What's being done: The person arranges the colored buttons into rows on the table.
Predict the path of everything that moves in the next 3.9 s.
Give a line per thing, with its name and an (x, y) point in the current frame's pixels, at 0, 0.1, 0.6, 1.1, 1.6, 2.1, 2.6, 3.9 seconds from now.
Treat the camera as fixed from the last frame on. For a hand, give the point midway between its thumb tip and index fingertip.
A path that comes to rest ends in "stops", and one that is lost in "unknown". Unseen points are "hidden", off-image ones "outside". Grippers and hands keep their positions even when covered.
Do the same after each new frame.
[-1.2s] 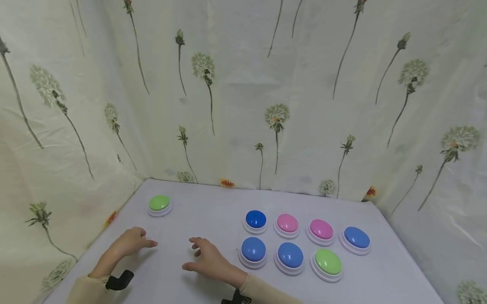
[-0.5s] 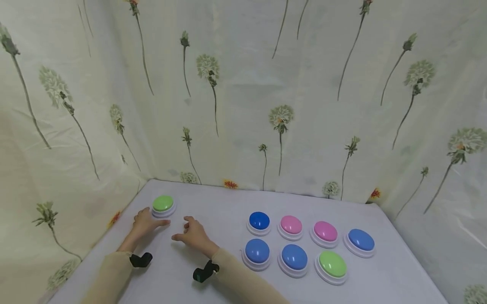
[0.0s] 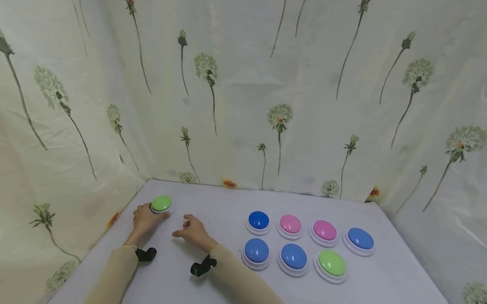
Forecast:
green button with white base: (161, 205) (161, 205) (162, 206) (165, 211) (171, 224) (169, 225) (174, 224) (236, 276)
left hand: (173, 207) (173, 206) (173, 207) (176, 211) (180, 223) (179, 223) (184, 222) (243, 271)
right hand: (190, 222) (191, 223) (191, 223) (191, 223) (189, 226) (187, 225) (191, 223) (250, 272)

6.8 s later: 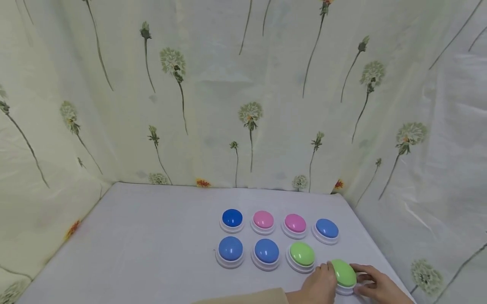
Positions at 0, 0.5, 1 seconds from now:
green button with white base: (342, 274) (341, 267) (338, 264)

